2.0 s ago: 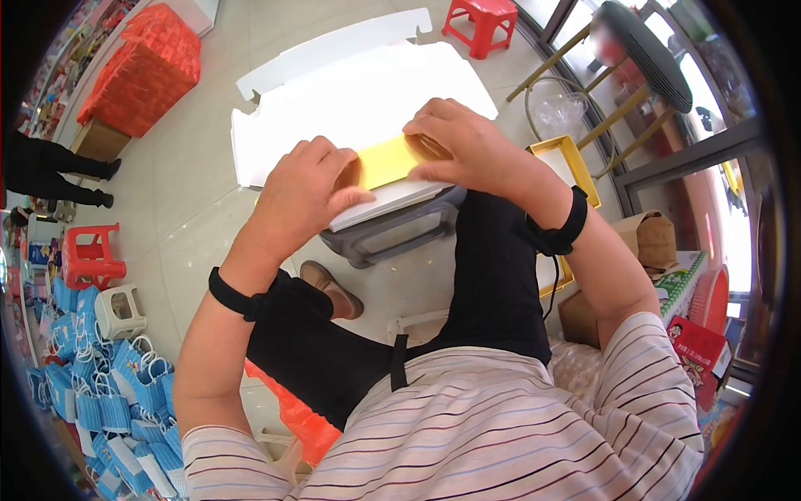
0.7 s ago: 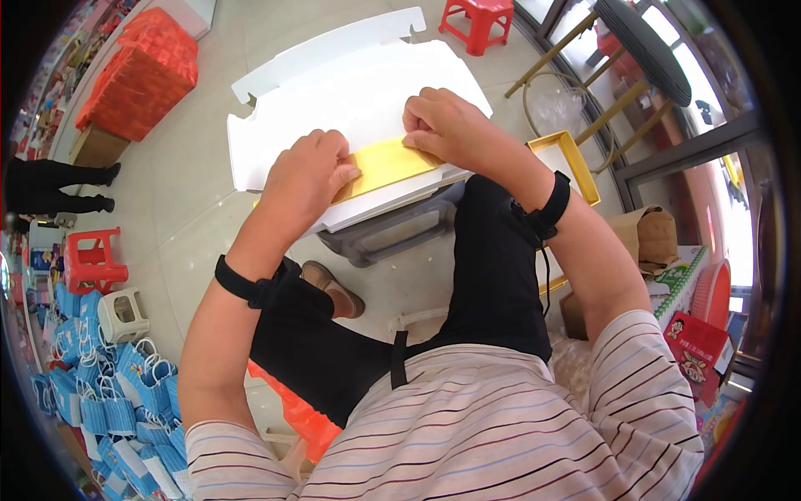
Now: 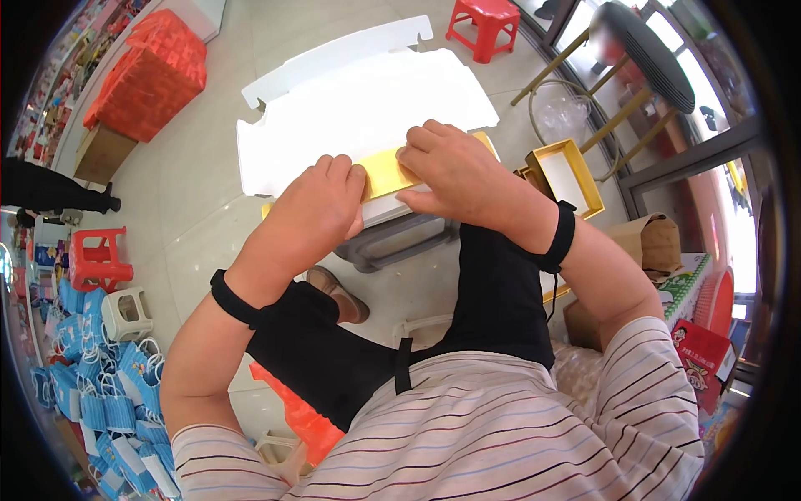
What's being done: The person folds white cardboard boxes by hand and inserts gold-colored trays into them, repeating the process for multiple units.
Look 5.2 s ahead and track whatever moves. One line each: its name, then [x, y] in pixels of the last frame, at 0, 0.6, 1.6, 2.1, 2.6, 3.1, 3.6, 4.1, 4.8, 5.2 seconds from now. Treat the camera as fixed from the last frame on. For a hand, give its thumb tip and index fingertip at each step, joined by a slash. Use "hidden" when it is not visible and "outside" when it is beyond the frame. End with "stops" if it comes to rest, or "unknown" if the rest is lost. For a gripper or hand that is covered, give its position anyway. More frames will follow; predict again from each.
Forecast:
white and gold cardboard box blank: [365, 123] [367, 123] [374, 124] [370, 116] [368, 119] [369, 127] [369, 134] [380, 123] [402, 142] [382, 144]
left hand: [346, 210]/[355, 183] [349, 205]/[355, 177] [358, 201]/[358, 193] [364, 200]/[331, 175] [372, 211]/[357, 178] [364, 242]/[355, 204] [349, 249]/[336, 210] [395, 189]/[384, 146] [308, 175]/[326, 164] [378, 272]/[388, 228]
right hand: [409, 192]/[415, 171] [414, 189]/[414, 173] [412, 179]/[412, 175] [418, 176]/[415, 142] [400, 218]/[389, 192] [439, 215]/[424, 178] [459, 206]/[437, 172] [459, 202]/[442, 174] [496, 191]/[472, 165] [465, 220]/[433, 196]

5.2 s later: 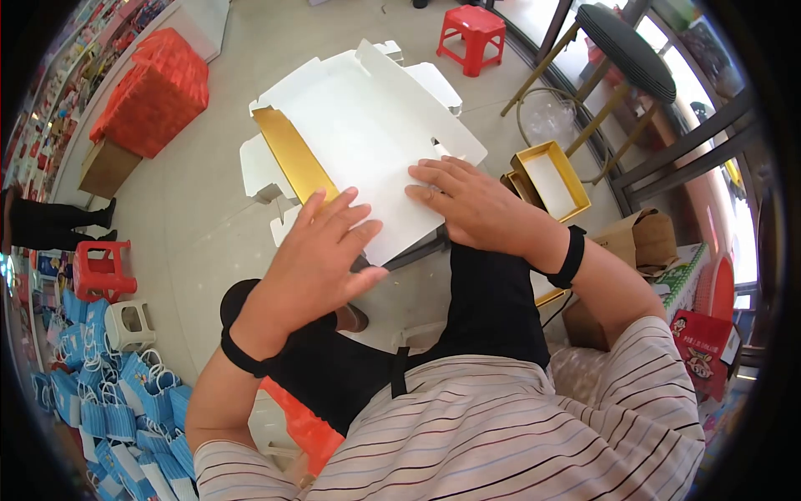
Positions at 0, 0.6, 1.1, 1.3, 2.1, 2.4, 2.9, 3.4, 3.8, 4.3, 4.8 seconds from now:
white and gold cardboard box blank: [365, 148] [353, 132] [353, 120] [354, 118] [355, 118] [354, 118] [357, 119] stops
left hand: [365, 264]/[372, 222] [353, 231]/[339, 214] [345, 184]/[326, 180] [344, 181]/[323, 182] [346, 180]/[325, 184] [348, 181]/[328, 181] [344, 210]/[348, 189] [337, 192]/[348, 176] [341, 188]/[337, 167] [358, 207]/[367, 182] [344, 229]/[351, 190]
right hand: [447, 216]/[414, 194] [402, 197]/[404, 189] [396, 168]/[408, 158] [394, 166]/[407, 156] [399, 169]/[404, 159] [399, 172]/[398, 155] [401, 190]/[400, 177] [400, 175]/[395, 168] [398, 167]/[396, 152] [397, 197]/[388, 181] [414, 207]/[400, 175]

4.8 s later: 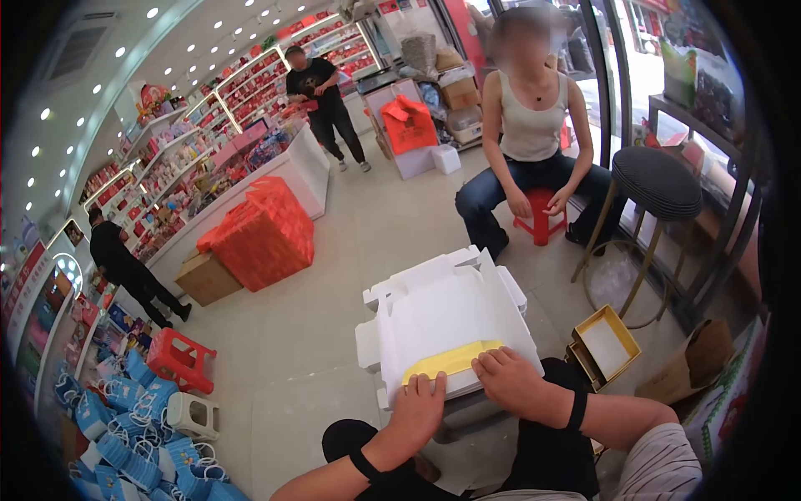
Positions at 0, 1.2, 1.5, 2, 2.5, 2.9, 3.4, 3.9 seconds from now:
black smartphone: hidden hidden hidden hidden outside [604, 489] [568, 482] [557, 475]
left hand: [432, 399]/[440, 372] [428, 399]/[430, 376] [441, 417]/[442, 399] [549, 494]/[558, 470] [550, 486]/[553, 464] [554, 459]/[564, 433] [547, 455]/[551, 457] [537, 444]/[539, 450]
right hand: [486, 385]/[477, 362] [537, 413]/[526, 396] [596, 471]/[594, 461] outside outside outside [582, 486]/[551, 493] [580, 464]/[543, 476]

